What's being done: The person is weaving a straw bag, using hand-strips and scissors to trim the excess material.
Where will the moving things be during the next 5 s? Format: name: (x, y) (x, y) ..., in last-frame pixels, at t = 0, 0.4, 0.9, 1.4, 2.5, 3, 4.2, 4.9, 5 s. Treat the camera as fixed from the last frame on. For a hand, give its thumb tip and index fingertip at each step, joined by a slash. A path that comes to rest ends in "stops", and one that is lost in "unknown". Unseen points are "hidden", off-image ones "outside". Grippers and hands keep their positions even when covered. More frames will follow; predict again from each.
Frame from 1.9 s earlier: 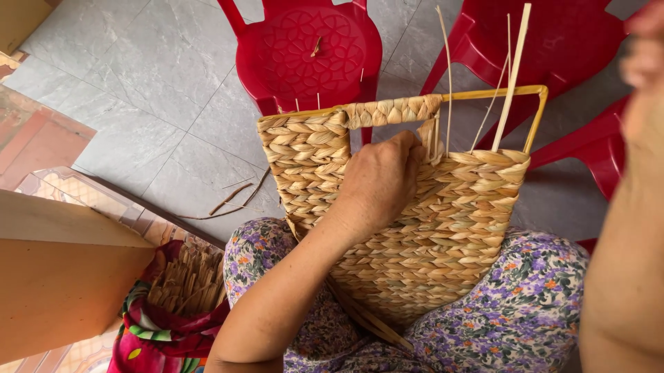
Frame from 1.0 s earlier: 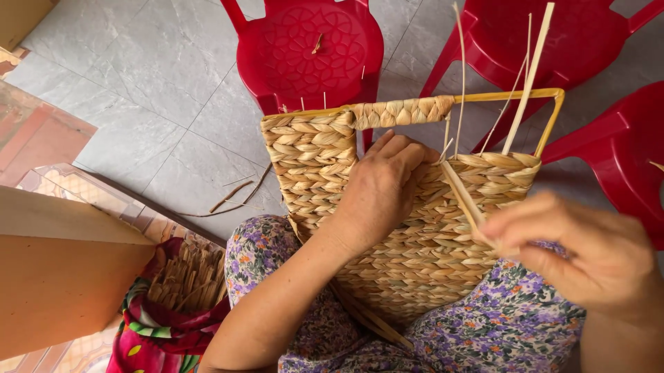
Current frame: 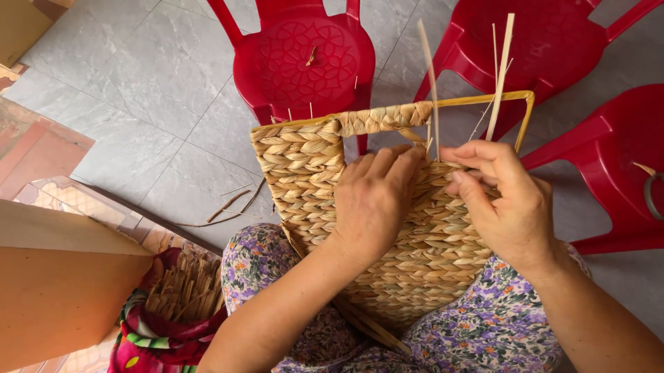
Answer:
short pale straw strip: (413, 137) (407, 135) (465, 135) (477, 140) (451, 166) hidden (510, 163) (480, 167) (482, 167)
left hand: (415, 166)/(414, 153) (417, 163)/(421, 144) (430, 149)/(431, 140) (394, 184)/(420, 145) (341, 122)/(333, 96) (389, 251)/(406, 212) (288, 186)/(306, 177) (213, 294)/(197, 287) (207, 290)/(192, 283)
right hand: (460, 171)/(464, 148) (454, 157)/(466, 128) (452, 143)/(532, 82) (447, 157)/(452, 153) (458, 184)/(472, 156) (432, 195)/(418, 163) (378, 188)/(373, 171) (496, 174)/(516, 162) (498, 174)/(517, 164)

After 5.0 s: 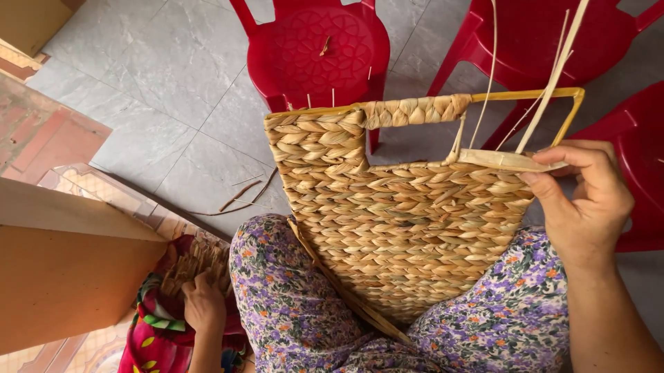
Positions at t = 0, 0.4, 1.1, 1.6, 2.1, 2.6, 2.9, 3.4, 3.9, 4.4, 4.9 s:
short pale straw strip: (508, 162) (510, 161) (473, 187) (514, 179) (435, 174) (428, 177) (427, 179) (429, 178) (490, 196) stops
long tan straw strip: hidden hidden hidden (528, 197) (510, 174) (493, 151) (479, 159) (483, 137) (452, 143) (488, 156) (463, 155)
left hand: (218, 279)/(203, 272) (212, 275)/(204, 274) (165, 212)/(167, 200) (517, 193)/(538, 152) (438, 182)/(430, 176) (432, 184)/(421, 178) (436, 187)/(424, 178) (435, 188)/(423, 177) (412, 176)/(428, 136) (432, 160)/(412, 159) (349, 218)/(338, 221)
right hand: (524, 169)/(546, 159) (528, 172)/(550, 160) (499, 218)/(503, 204) (557, 178)/(563, 158) (656, 262)/outside (510, 194)/(517, 169) (503, 192)/(501, 151) (500, 157)/(495, 116) (479, 152)/(466, 145) (510, 167)/(518, 154) (498, 169)/(510, 159)

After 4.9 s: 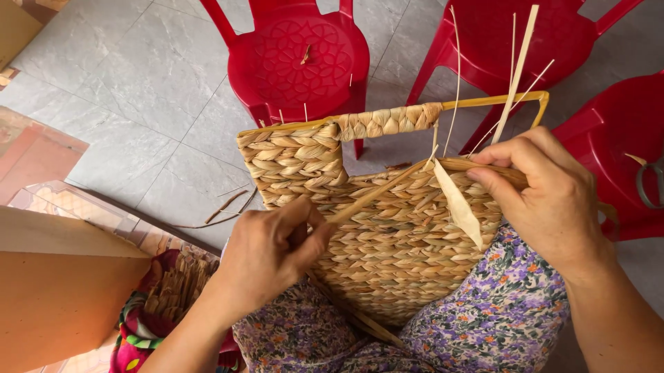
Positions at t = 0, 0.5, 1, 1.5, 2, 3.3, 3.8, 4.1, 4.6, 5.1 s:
short pale straw strip: (458, 203) (467, 184) (485, 171) (506, 156) (506, 150) hidden hidden hidden hidden hidden
long tan straw strip: (436, 164) (483, 168) (486, 227) (513, 178) (488, 184) (500, 170) (500, 159) (509, 164) (500, 165) (506, 165)
left hand: (327, 232)/(316, 235) (459, 220)/(460, 181) (440, 194)/(451, 175) (442, 170)/(450, 151) (447, 156)/(457, 141) (459, 149)/(461, 138) (466, 150)/(457, 138) (472, 164)/(472, 123) (475, 162)/(474, 141) (508, 152)/(503, 145)
right hand: (472, 175)/(483, 165) (479, 203)/(486, 190) (498, 154)/(478, 126) (469, 210)/(476, 196) (499, 201)/(522, 188) (542, 179)/(532, 161) (532, 159)/(541, 149) (496, 208)/(508, 178) (494, 158)/(497, 143) (516, 155)/(539, 147)

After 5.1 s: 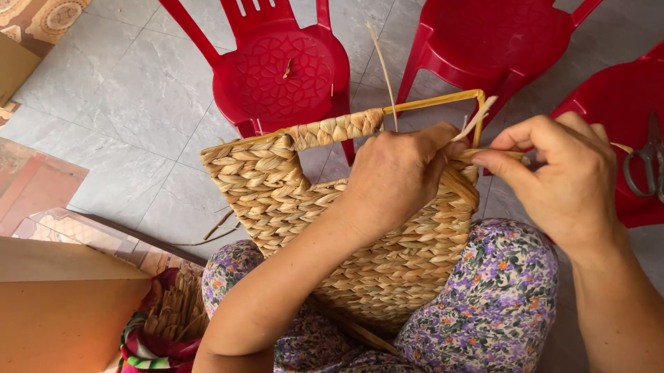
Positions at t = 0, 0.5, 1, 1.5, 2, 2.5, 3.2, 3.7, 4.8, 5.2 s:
long tan straw strip: (467, 166) (458, 171) (456, 177) (459, 178) (457, 176) (459, 176) (455, 178) (466, 178) hidden hidden
wide tan straw strip: hidden hidden hidden hidden hidden hidden hidden (168, 225) (380, 196) (322, 206)
left hand: (463, 153)/(460, 146) (353, 156)/(348, 149) (385, 194)/(374, 178) (203, 321)/(193, 322) (194, 311)/(190, 312) (198, 308)/(195, 306) (194, 303)/(189, 307) (167, 216)/(171, 215) (372, 209)/(363, 197) (239, 224)/(242, 218)
right hand: (479, 155)/(498, 146) (482, 139)/(490, 141) (488, 146)/(489, 148) (498, 145)/(493, 145) (496, 142)/(490, 145) (496, 145)/(492, 145) (494, 144)/(488, 143) (503, 146)/(500, 149) (472, 163)/(481, 146) (463, 163)/(469, 158)

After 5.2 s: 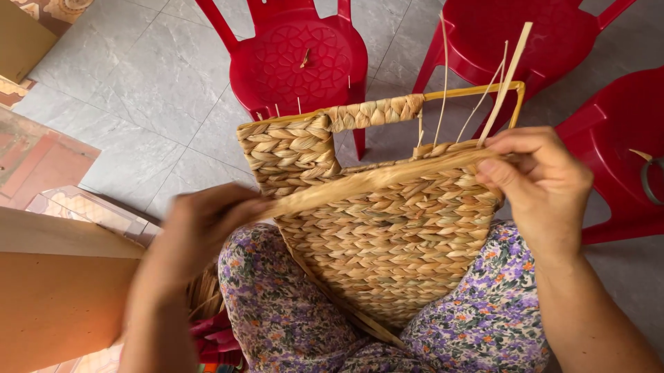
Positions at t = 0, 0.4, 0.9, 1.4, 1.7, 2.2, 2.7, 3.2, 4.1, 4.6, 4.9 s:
long tan straw strip: hidden (466, 156) (468, 160) (473, 163) (468, 163) (462, 161) hidden hidden (492, 173) (483, 178) (473, 178)
wide tan straw strip: (353, 186) (175, 295) (218, 346) (218, 346) (218, 346) hidden hidden hidden hidden hidden hidden
long split straw strip: hidden hidden hidden hidden (211, 216) (287, 205) (398, 207) (450, 194) (506, 142) (486, 141) (515, 138)
left hand: (260, 205)/(263, 200) (100, 323)/(97, 321) (225, 301)/(220, 300) (215, 263)/(212, 259) (205, 203)/(212, 190) (364, 162)/(379, 146) (440, 152)/(446, 152) (450, 216)/(449, 186) (464, 166)/(470, 146) (463, 147)/(456, 136) (469, 138)/(460, 121)
right hand: (490, 153)/(496, 148) (463, 158)/(467, 144) (481, 147)/(474, 142) (485, 150)/(479, 144) (477, 148)/(472, 147) (466, 160)/(473, 144) (464, 168)/(465, 126) (586, 120)/(575, 115) (519, 145)/(520, 131) (488, 163)/(501, 142) (486, 196)/(503, 190)

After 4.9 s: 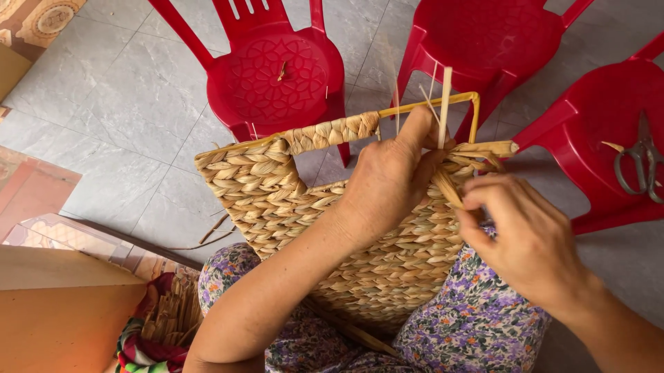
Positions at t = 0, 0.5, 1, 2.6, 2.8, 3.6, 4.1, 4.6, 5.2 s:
long tan straw strip: (448, 189) (489, 136) (415, 107) (548, 176) (458, 223) (474, 213) (480, 205) (483, 202) (490, 195)
long split straw strip: (482, 150) (484, 180) (481, 172) (482, 177) (481, 164) (447, 112) (364, 84) (450, 120) (414, 255)
left hand: (440, 151)/(429, 135) (460, 177)/(447, 166) (453, 167)/(449, 155) (484, 148)/(474, 133) (469, 139)/(460, 130) (447, 166)/(457, 134) (460, 135)/(436, 127) (434, 196)/(419, 167) (434, 281)/(438, 274)
right hand: (462, 206)/(477, 200) (520, 93)/(520, 88) (495, 86)/(473, 70) unknown

